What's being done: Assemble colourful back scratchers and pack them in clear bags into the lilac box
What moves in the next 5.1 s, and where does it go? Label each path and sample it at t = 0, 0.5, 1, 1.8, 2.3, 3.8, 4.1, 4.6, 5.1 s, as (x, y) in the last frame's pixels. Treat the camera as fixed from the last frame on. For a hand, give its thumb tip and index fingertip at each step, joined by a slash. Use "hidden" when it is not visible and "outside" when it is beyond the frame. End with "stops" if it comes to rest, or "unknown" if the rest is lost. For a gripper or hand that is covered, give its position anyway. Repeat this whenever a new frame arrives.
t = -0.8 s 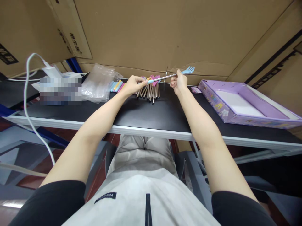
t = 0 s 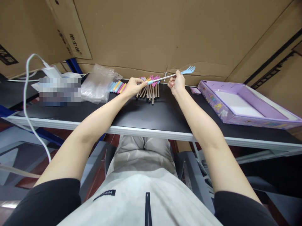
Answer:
blue claw back scratcher with metal shaft: (175, 75) (182, 71) (175, 73) (168, 75) (166, 76) (170, 92) stops
light blue handle grip: (149, 83) (146, 81) (148, 81) (151, 83) (153, 83) (171, 100) stops
left hand: (151, 82)/(145, 87) (150, 79)/(141, 86) (151, 81)/(143, 85) (154, 82)/(146, 88) (156, 82)/(149, 88) (133, 74)/(131, 77) (129, 77)/(129, 78) (127, 82)/(130, 80) (129, 80)/(131, 80)
right hand: (172, 60)/(172, 72) (184, 61)/(182, 71) (175, 60)/(176, 72) (165, 61)/(164, 76) (165, 62)/(161, 76) (175, 83)/(173, 85) (184, 86)/(185, 83) (180, 91)/(181, 89) (173, 88)/(174, 90)

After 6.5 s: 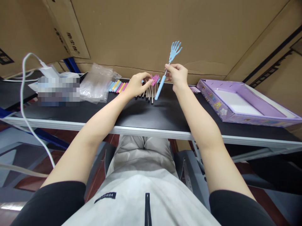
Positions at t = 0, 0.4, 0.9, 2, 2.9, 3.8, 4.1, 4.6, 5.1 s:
blue claw back scratcher with metal shaft: (168, 66) (158, 75) (157, 77) (159, 74) (174, 70) (160, 73) (169, 66) (173, 71) (160, 73)
light blue handle grip: (160, 89) (146, 82) (143, 83) (146, 81) (133, 80) (146, 81) (137, 76) (132, 77) (141, 79)
left hand: (152, 81)/(150, 82) (148, 83)/(148, 83) (146, 84)/(147, 83) (149, 81)/(146, 84) (134, 81)/(133, 83) (147, 83)/(145, 85) (139, 78)/(139, 79) (132, 78)/(133, 79) (141, 80)/(141, 82)
right hand: (164, 64)/(166, 67) (155, 71)/(156, 76) (158, 72)/(158, 77) (160, 64)/(159, 73) (203, 64)/(198, 67) (160, 63)/(160, 74) (187, 51)/(182, 63) (200, 63)/(196, 68) (170, 60)/(166, 72)

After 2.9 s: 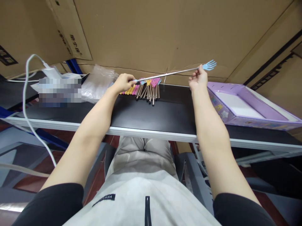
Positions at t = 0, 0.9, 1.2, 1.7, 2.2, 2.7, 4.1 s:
blue claw back scratcher with metal shaft: (175, 72) (161, 75) (170, 68) (174, 73) (161, 75) stops
light blue handle grip: (134, 82) (147, 82) (138, 77) (133, 79) (142, 80) (145, 81) (147, 79)
left hand: (135, 82)/(134, 84) (148, 84)/(146, 86) (140, 79)/(140, 81) (133, 79)/(134, 81) (142, 82)/(142, 83) (144, 82)/(145, 85) (148, 82)/(148, 84)
right hand: (204, 66)/(199, 69) (162, 65)/(161, 76) (189, 53)/(183, 65) (201, 65)/(197, 70) (171, 62)/(167, 74) (160, 65)/(159, 76) (161, 68)/(160, 77)

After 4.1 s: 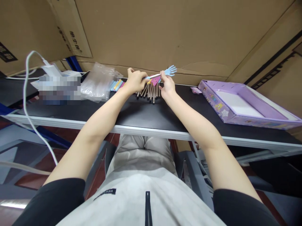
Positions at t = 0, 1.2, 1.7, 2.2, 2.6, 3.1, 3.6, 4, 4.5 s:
blue claw back scratcher with metal shaft: (161, 74) (160, 86) (173, 92) stops
light blue handle grip: (147, 78) (161, 93) (174, 100) stops
left hand: (148, 82)/(148, 83) (153, 87)/(153, 93) (149, 90)/(148, 95) (146, 88)/(145, 93) (126, 79)/(124, 77) (117, 88)/(107, 79) (109, 67)/(111, 57) (129, 85)/(120, 81) (124, 87)/(115, 81)
right hand: (161, 67)/(161, 76) (159, 86)/(158, 83) (172, 93)/(173, 90) (175, 91)/(172, 93) stops

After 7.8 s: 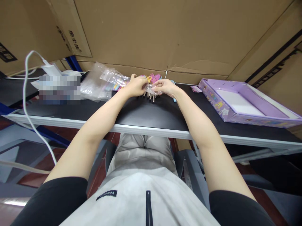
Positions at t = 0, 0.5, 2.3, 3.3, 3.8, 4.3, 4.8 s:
blue claw back scratcher with metal shaft: (173, 82) (173, 82) hidden hidden hidden (173, 89) (171, 82)
light blue handle grip: (175, 100) (175, 100) (175, 100) (175, 100) (175, 100) (175, 98) (179, 86)
narrow clear plastic bag: (126, 82) (126, 84) (137, 76) (136, 76) (127, 74) (117, 77) (116, 78)
left hand: (145, 90)/(147, 89) (143, 91)/(146, 91) (85, 87)/(67, 82) (109, 68)/(103, 56) (148, 89)/(149, 84) (136, 86)/(136, 84) (133, 85)/(134, 84)
right hand: (148, 92)/(153, 87) (147, 91)/(147, 82) (156, 83)/(151, 82) (156, 83)/(151, 82) (155, 81)/(151, 79) (169, 92)/(173, 88) (180, 89)/(180, 86)

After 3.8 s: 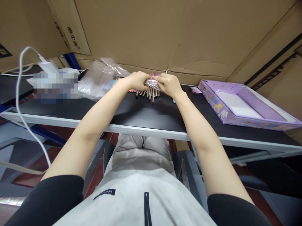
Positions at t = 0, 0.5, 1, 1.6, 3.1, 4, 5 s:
blue claw back scratcher with metal shaft: hidden (173, 90) (171, 83) (156, 86) (141, 86) (134, 83) (130, 84)
light blue handle grip: (174, 101) (174, 98) (180, 86) (170, 85) (154, 87) (150, 85) (148, 86)
narrow clear plastic bag: (126, 73) (116, 76) (116, 77) (116, 78) (120, 80) (126, 82) (125, 84)
left hand: (148, 89)/(149, 84) (136, 86)/(136, 84) (133, 85)/(134, 84) (135, 87)/(135, 84) (141, 87)/(142, 85) (140, 85)/(142, 84) (144, 87)/(146, 86)
right hand: (155, 81)/(151, 79) (169, 93)/(172, 89) (180, 90)/(180, 87) (166, 89)/(169, 86) (150, 90)/(153, 88) (152, 89)/(154, 88) (148, 88)/(152, 88)

